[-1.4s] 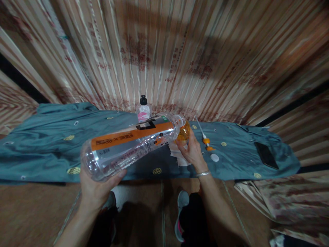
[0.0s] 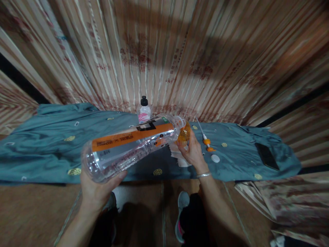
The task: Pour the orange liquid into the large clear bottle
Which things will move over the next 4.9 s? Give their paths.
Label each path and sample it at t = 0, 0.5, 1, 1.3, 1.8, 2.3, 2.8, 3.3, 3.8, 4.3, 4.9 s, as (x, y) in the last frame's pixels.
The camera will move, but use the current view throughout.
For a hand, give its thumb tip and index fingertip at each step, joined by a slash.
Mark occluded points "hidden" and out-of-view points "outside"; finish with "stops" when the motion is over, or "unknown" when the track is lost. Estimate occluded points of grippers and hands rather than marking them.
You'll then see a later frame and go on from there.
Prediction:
left hand: (129, 171)/(101, 149) (130, 167)/(102, 145) (130, 169)/(100, 144) (130, 168)/(101, 146) (131, 168)/(97, 143) (128, 169)/(96, 144) (128, 170)/(97, 145) (130, 169)/(99, 143) (129, 170)/(101, 149) stops

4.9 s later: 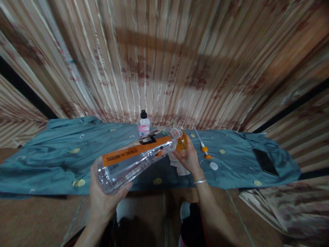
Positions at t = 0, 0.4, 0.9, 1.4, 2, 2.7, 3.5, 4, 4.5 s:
large clear plastic bottle with orange label: (136, 160) (139, 155) (143, 157) (143, 157) stops
small orange bottle: (181, 143) (183, 142) (187, 142) stops
left hand: (131, 181)/(105, 159) (131, 176)/(108, 153) (141, 174)/(113, 153) (137, 172)/(116, 159) (141, 174)/(117, 157) (139, 174)/(117, 157) (134, 178)/(113, 158) (135, 174)/(114, 157) (138, 177)/(113, 158)

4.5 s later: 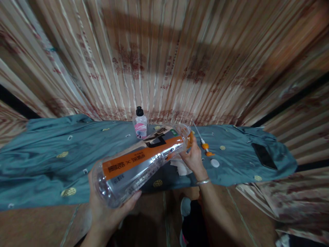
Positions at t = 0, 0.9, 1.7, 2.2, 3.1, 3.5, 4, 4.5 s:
left hand: (136, 183)/(106, 163) (135, 184)/(105, 164) (134, 184)/(104, 164) (133, 185)/(104, 164) (134, 184)/(108, 171) (133, 186)/(105, 165) (132, 186)/(105, 164) (134, 186)/(107, 168)

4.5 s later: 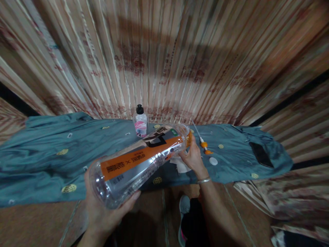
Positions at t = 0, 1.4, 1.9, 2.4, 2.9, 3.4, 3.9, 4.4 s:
left hand: (134, 182)/(108, 164) (130, 186)/(102, 160) stops

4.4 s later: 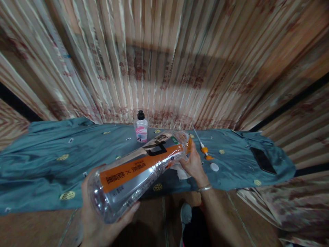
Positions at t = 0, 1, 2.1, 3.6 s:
large clear plastic bottle with orange label: (138, 174) (144, 168) (145, 166) (142, 170)
left hand: (130, 194)/(103, 166) (134, 190)/(107, 165) (139, 188)/(108, 166) (140, 195)/(109, 176)

